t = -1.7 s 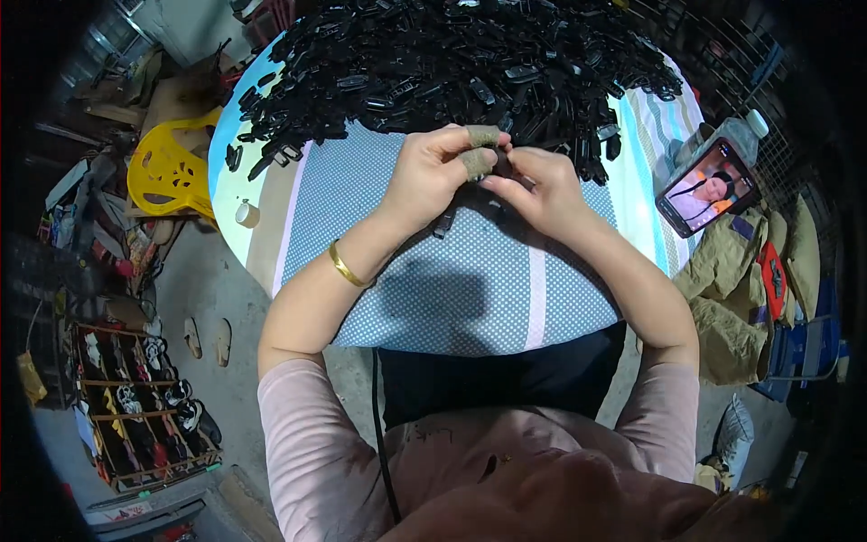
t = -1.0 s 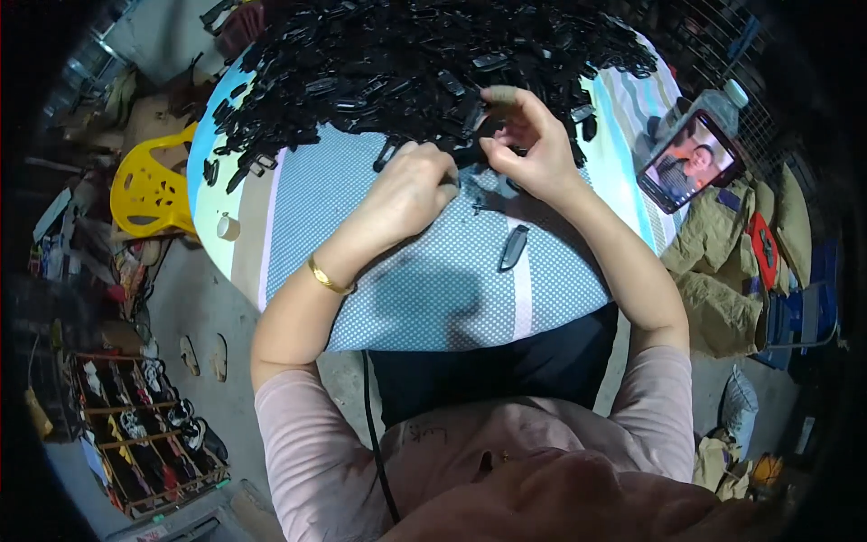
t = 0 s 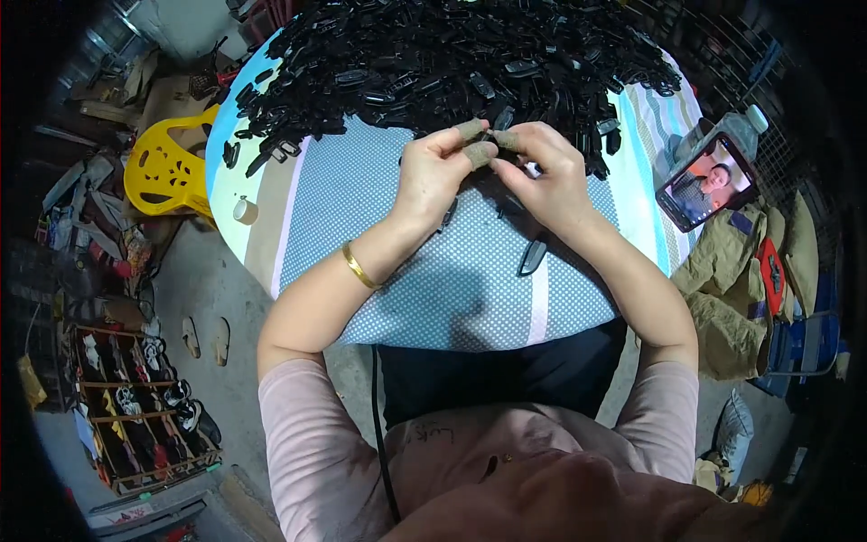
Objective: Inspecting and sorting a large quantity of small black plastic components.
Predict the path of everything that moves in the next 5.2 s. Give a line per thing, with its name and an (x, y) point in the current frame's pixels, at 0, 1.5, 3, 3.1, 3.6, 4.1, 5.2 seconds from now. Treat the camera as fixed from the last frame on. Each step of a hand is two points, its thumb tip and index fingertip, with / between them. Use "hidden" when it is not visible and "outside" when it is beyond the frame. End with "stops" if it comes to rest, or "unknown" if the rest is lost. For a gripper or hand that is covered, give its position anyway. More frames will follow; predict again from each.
black plastic shell: (493, 142) (493, 279) stops
black plastic shell: hidden hidden (490, 165) (484, 213) (504, 255) stops
black plastic shell: hidden hidden hidden hidden hidden (486, 129) (495, 149)
left hand: (486, 148)/(484, 126) (482, 172)/(494, 147) (483, 154)/(496, 139) (494, 192)/(508, 172) (468, 161)/(468, 143) (480, 141)/(476, 114) (485, 148)/(495, 131)
right hand: (496, 162)/(500, 139) (539, 123)/(532, 92) (500, 172)/(505, 156) (535, 136)/(529, 118) (564, 94)/(562, 77) (499, 144)/(496, 114) (497, 158)/(503, 152)

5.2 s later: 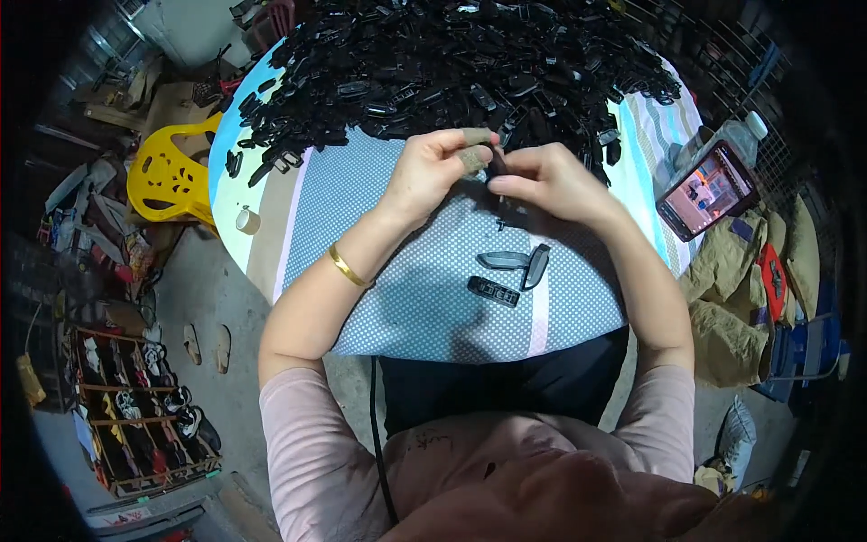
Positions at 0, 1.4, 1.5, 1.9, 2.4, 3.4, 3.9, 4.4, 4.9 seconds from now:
black plastic shell: (497, 163) (518, 252) stops
black plastic shell: hidden (492, 147) (492, 146) (494, 148) (493, 155) (515, 239) stops
black plastic shell: hidden hidden hidden hidden hidden hidden (548, 150) (517, 150) (513, 144)
left hand: (487, 160)/(497, 143) (488, 161)/(485, 121) (486, 161)/(483, 122) (484, 161)/(483, 129) (479, 146)/(486, 125) (529, 208)/(534, 188) (524, 185)/(516, 162) (506, 154)/(506, 129) (504, 152)/(506, 131)
right hand: (500, 170)/(506, 163) (507, 145)/(497, 142) (507, 146)/(497, 145) (505, 148)/(496, 151) (488, 172)/(495, 159) (554, 178)/(546, 149) (551, 121)/(546, 103) (527, 141)/(517, 141) (516, 147)/(518, 139)

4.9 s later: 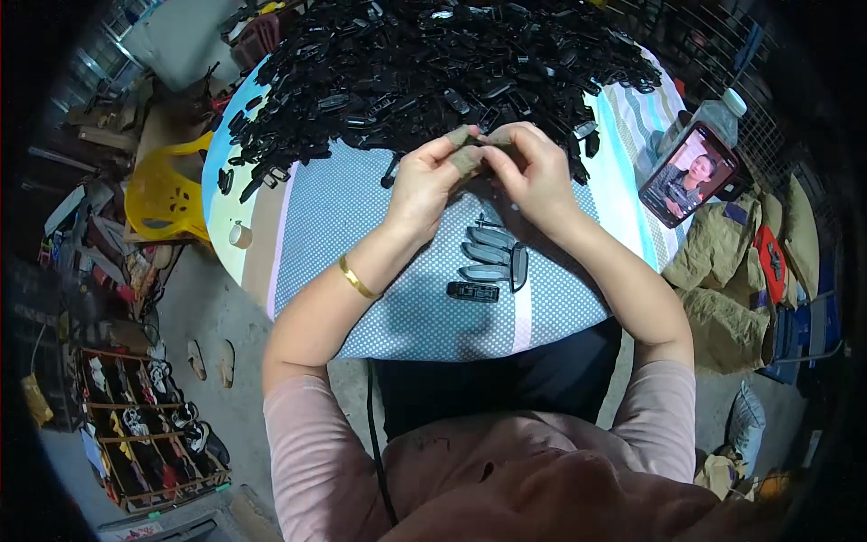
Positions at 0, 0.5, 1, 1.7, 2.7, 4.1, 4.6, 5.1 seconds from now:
black plastic shell: (481, 145) (484, 158) (497, 263) stops
black plastic shell: hidden hidden hidden (509, 138) (476, 147) (538, 290) stops
black plastic shell: hidden hidden hidden hidden hidden hidden (486, 159) (478, 142)
left hand: (473, 153)/(476, 133) (464, 151)/(475, 134) (443, 203)/(458, 182) (461, 172)/(461, 152) (464, 152)/(458, 115) (444, 163)/(442, 150) (453, 166)/(455, 146) (466, 154)/(467, 124)
right hand: (486, 148)/(488, 139) (470, 183)/(473, 171) (531, 173)/(523, 155) (500, 154)/(492, 125) (478, 164)/(472, 143) (481, 169)/(475, 154) (502, 162)/(491, 141) (477, 162)/(483, 137)

